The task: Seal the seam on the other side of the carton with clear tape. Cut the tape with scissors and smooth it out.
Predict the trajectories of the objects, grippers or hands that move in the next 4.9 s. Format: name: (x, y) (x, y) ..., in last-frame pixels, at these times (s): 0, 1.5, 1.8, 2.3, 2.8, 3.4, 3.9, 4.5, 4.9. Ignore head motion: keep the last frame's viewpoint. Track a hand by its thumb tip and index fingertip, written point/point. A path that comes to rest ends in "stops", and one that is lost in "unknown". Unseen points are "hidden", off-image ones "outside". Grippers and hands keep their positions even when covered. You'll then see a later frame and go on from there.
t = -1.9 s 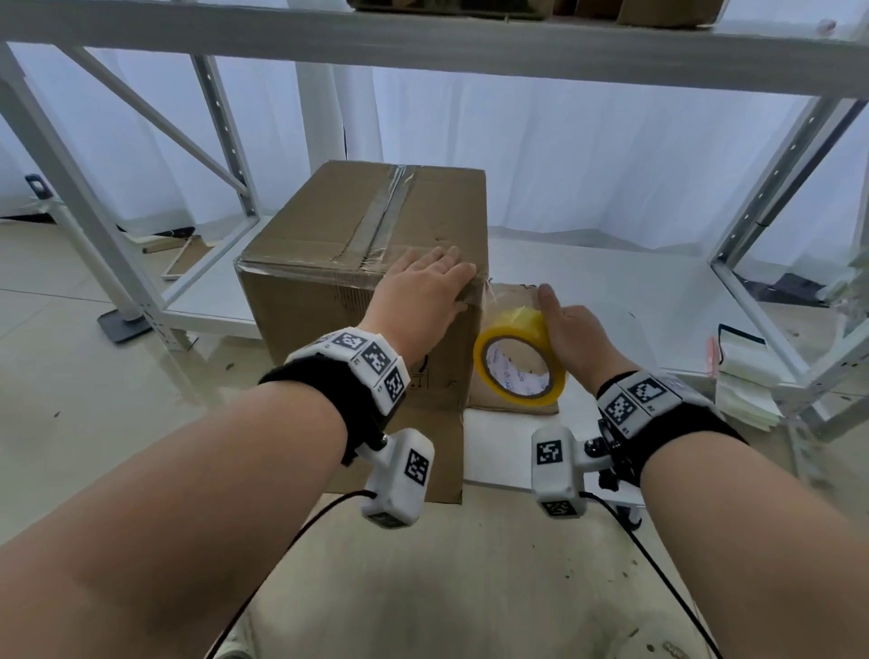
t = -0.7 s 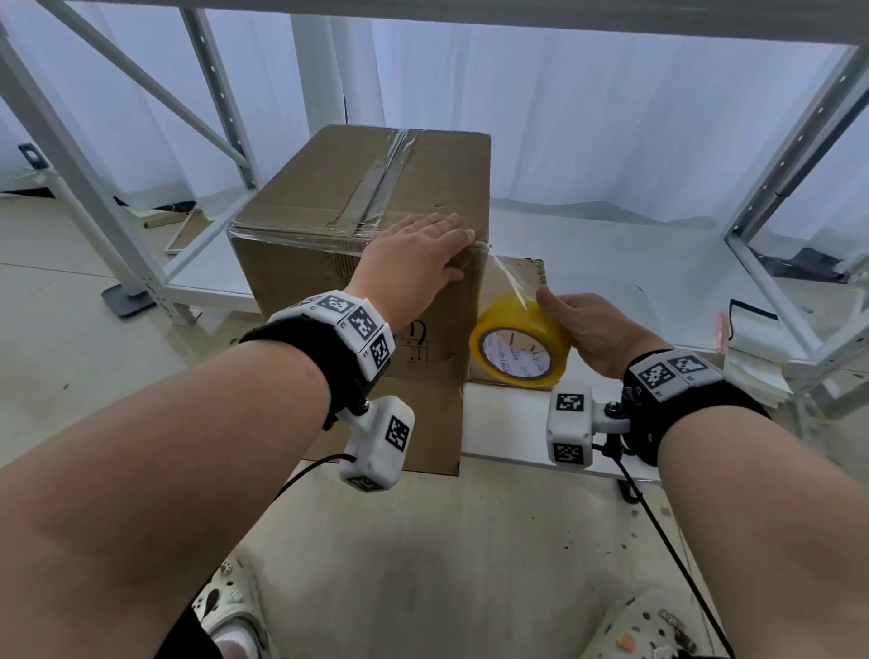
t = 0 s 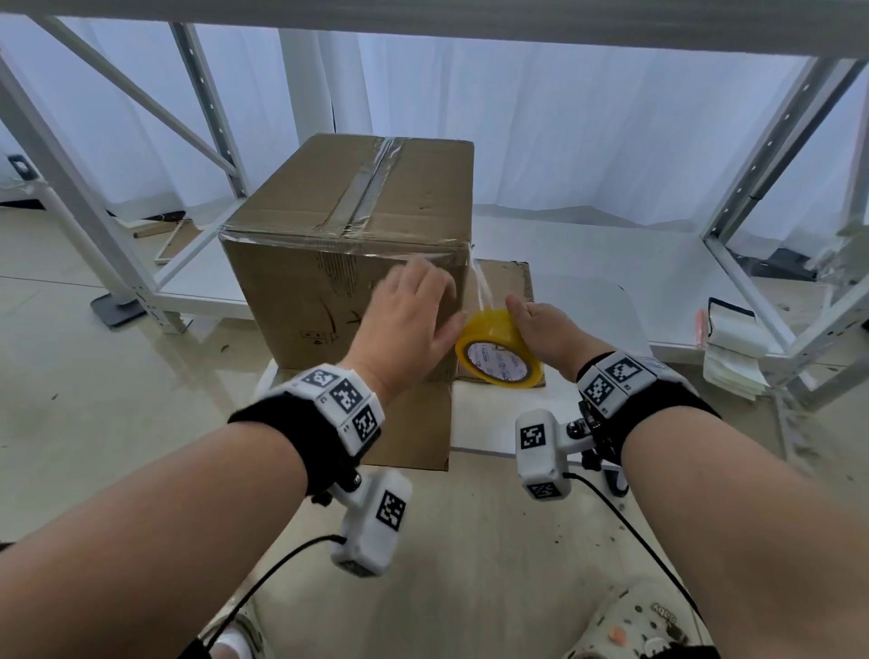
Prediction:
yellowish roll of clear tape: (497, 352) (508, 363) (505, 367) (501, 369) (496, 368) (497, 370) (512, 366) (502, 367) (501, 369)
black-handled scissors: hidden (572, 331) (554, 319) (582, 318) (563, 317) (539, 312) (546, 307) (543, 310) (554, 306)
left hand: (466, 312)/(451, 298) (483, 316)/(485, 317) (487, 313)/(491, 316) (485, 313)/(489, 318) (479, 318)/(484, 320) (476, 324)/(478, 323) (488, 323)/(487, 328) stops
right hand: (509, 292)/(509, 334) (583, 365)/(584, 339) (555, 353)/(563, 322) (584, 347)/(598, 322) (571, 347)/(565, 318) (551, 336)/(537, 313) (561, 332)/(549, 313) (555, 332)/(545, 313) (560, 327)/(551, 317)

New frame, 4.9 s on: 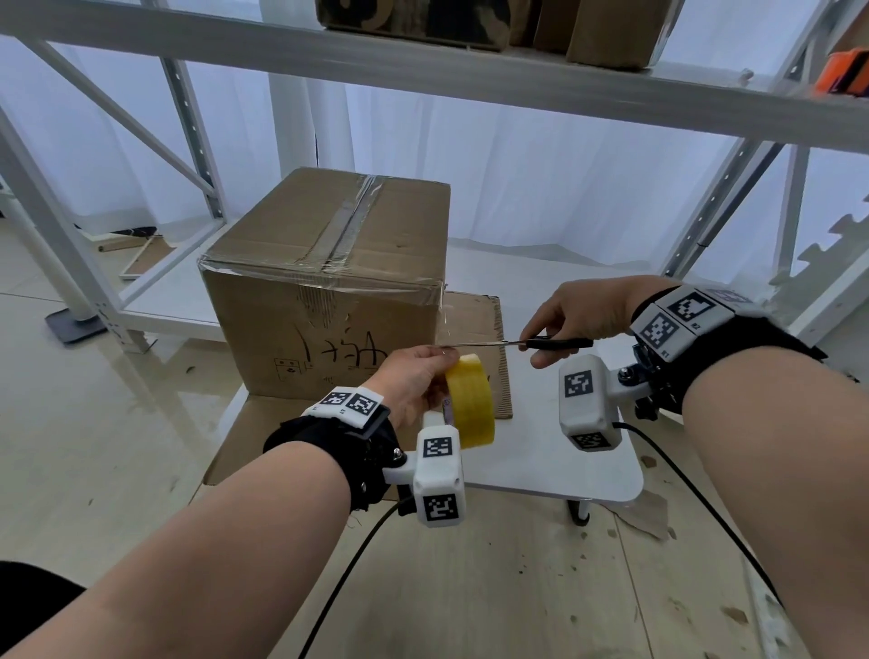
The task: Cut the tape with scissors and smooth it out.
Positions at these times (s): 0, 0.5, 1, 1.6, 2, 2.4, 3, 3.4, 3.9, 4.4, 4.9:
large brown cardboard carton: (330, 289) (330, 289) (330, 289) (330, 289) (330, 289) (330, 289) (350, 297) (360, 297) (352, 288) stops
yellowish roll of clear tape: (470, 401) (452, 438) (524, 425) (562, 363) (560, 363) (542, 363) stops
black-handled scissors: (519, 344) (525, 356) (604, 440) (595, 437) stops
left hand: (458, 357)/(456, 358) (453, 391)/(452, 390) (540, 413)/(545, 396) (563, 387)/(580, 387) (561, 385)/(598, 362) (547, 351)/(575, 338) (286, 305)/(294, 246) (317, 276)/(315, 251) (250, 302)/(251, 259) (248, 290)/(261, 262) (239, 256)/(244, 265)
right hand: (523, 364)/(516, 353) (529, 390)/(533, 365) (586, 462)/(620, 453) (627, 423)/(626, 428) (621, 412)/(619, 416) (600, 369)/(597, 352) (442, 316)/(455, 279) (417, 319)/(425, 254) (325, 285)/(332, 261) (304, 293)/(297, 288) (287, 298)/(282, 292)

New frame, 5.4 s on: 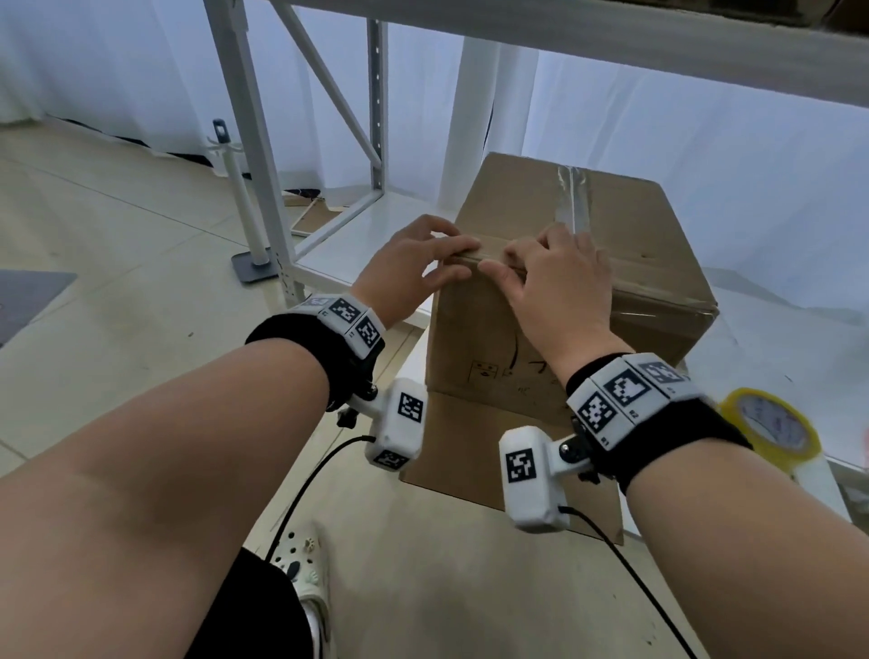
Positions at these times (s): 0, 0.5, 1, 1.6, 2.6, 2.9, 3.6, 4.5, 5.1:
left hand: (465, 268)/(475, 241) (455, 270)/(471, 241) (542, 272)/(538, 240) (594, 279)/(580, 253) (674, 297)/(672, 267) (670, 322)/(680, 270) (701, 313)/(718, 280) (709, 325)/(709, 279) (666, 313)/(670, 264)
right hand: (488, 259)/(508, 250) (532, 260)/(545, 249) (553, 299)/(570, 251) (606, 313)/(614, 268) (765, 283)/(759, 272) (697, 339)/(738, 302) (705, 346)/(689, 353) (726, 346)/(720, 296) (697, 335)/(698, 334)

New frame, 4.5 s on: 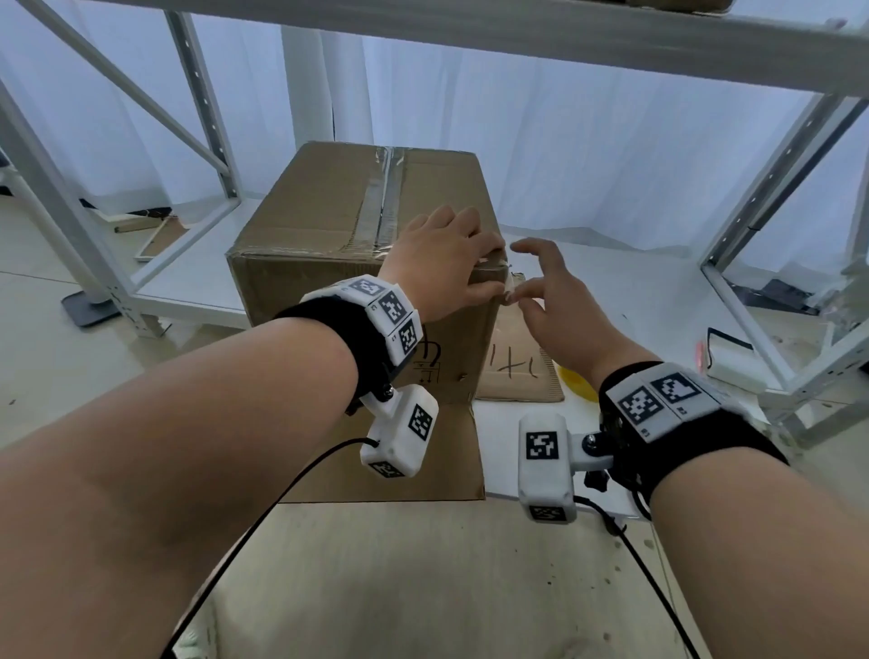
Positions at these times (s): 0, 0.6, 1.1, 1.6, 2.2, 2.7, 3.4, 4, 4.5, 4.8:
large brown cardboard carton: (373, 269) (373, 269) (373, 269) (373, 269) (373, 269) (368, 275) (344, 270) outside (328, 114) (340, 252)
left hand: (502, 284)/(500, 240) (464, 280)/(465, 231) (464, 281)/(464, 235) (463, 279)/(465, 233) (437, 293)/(438, 234) (250, 200)/(237, 201) (233, 248)/(171, 273) unknown
right hand: (524, 300)/(510, 255) (498, 294)/(497, 293) (474, 290)/(477, 247) (468, 286)/(478, 246) (488, 303)/(480, 247) (476, 204)/(491, 226) (452, 273)/(493, 285) (605, 125)/(630, 174) (490, 350)/(521, 338) (487, 316)/(483, 359)

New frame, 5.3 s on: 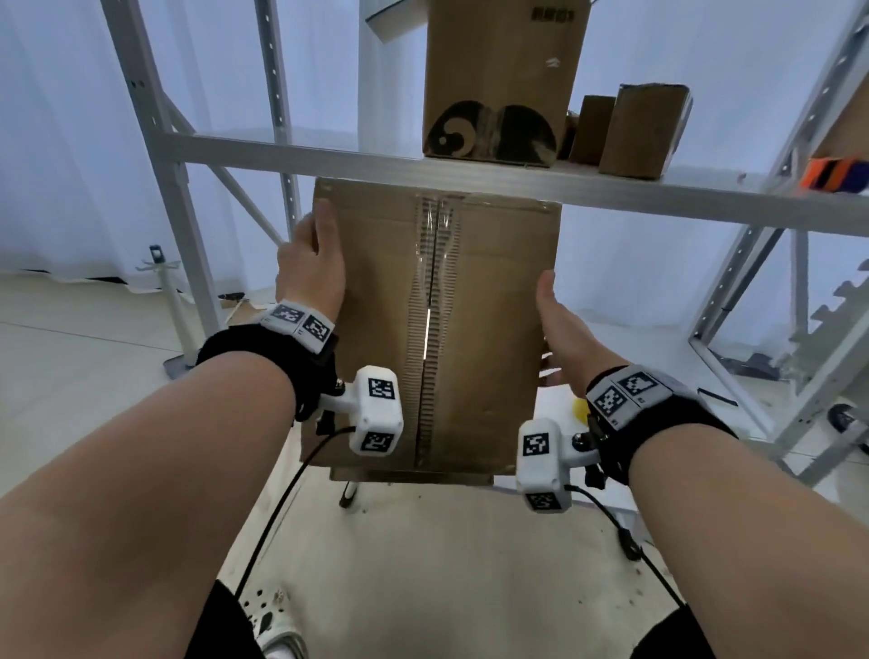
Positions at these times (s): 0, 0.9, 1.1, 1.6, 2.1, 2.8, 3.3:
large brown cardboard carton: (432, 326) (454, 272) (463, 260) (448, 291) (448, 366) (459, 357) (475, 330)
left hand: (318, 195)/(319, 215) (309, 117)/(319, 152) (346, 240)/(345, 234) (381, 261)/(323, 281) (392, 329)/(351, 309) (384, 270)/(377, 264) (419, 246)/(403, 233)
right hand: (546, 255)/(528, 299) (602, 138)/(595, 180) (558, 286)/(565, 299) (528, 330)/(545, 328) (514, 352)/(557, 348) (532, 296)/(564, 286) (536, 273)/(577, 263)

